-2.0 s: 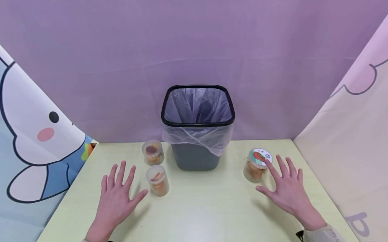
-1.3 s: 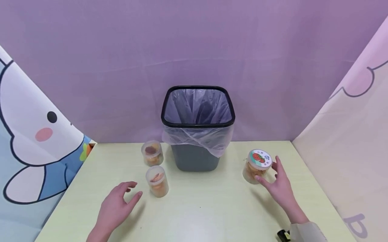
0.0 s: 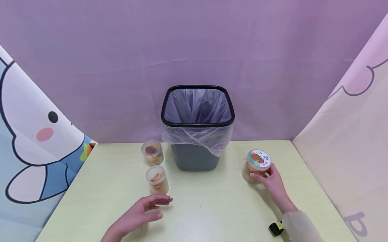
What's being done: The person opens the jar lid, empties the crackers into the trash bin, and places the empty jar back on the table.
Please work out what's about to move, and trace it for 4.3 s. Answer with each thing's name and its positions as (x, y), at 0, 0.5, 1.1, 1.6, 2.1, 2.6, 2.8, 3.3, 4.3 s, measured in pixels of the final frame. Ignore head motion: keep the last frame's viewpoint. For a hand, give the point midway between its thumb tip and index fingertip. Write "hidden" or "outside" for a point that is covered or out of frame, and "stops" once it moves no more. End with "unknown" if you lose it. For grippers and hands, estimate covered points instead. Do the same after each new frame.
clear plastic jar of crackers: (255, 169) (247, 173) (231, 185) (218, 194) (208, 202) stops
round jar lid with tomato label: (259, 159) (250, 162) (233, 176) (219, 186) (209, 195) stops
left hand: (164, 206) (173, 202) (182, 196) (192, 190) (201, 193) (205, 196) stops
right hand: (256, 166) (248, 170) (231, 183) (219, 194) (208, 202) (206, 201) stops

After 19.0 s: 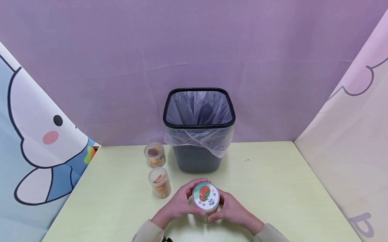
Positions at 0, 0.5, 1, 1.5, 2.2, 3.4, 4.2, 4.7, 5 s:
round jar lid with tomato label: (206, 196) (206, 196) (204, 194) (194, 186) (187, 178) (189, 182) (191, 184) stops
left hand: (205, 196) (206, 195) (204, 194) (193, 186) (185, 177) (188, 181) (188, 177) (187, 171) (181, 163)

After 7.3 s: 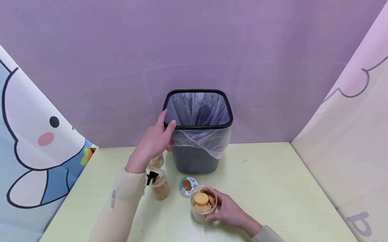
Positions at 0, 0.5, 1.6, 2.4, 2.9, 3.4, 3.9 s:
clear plastic jar of crackers: (204, 204) (205, 202) (244, 167) (259, 145) (260, 128) (255, 107) (247, 100)
right hand: (202, 203) (203, 201) (242, 167) (256, 144) (257, 128) (254, 105) (244, 102)

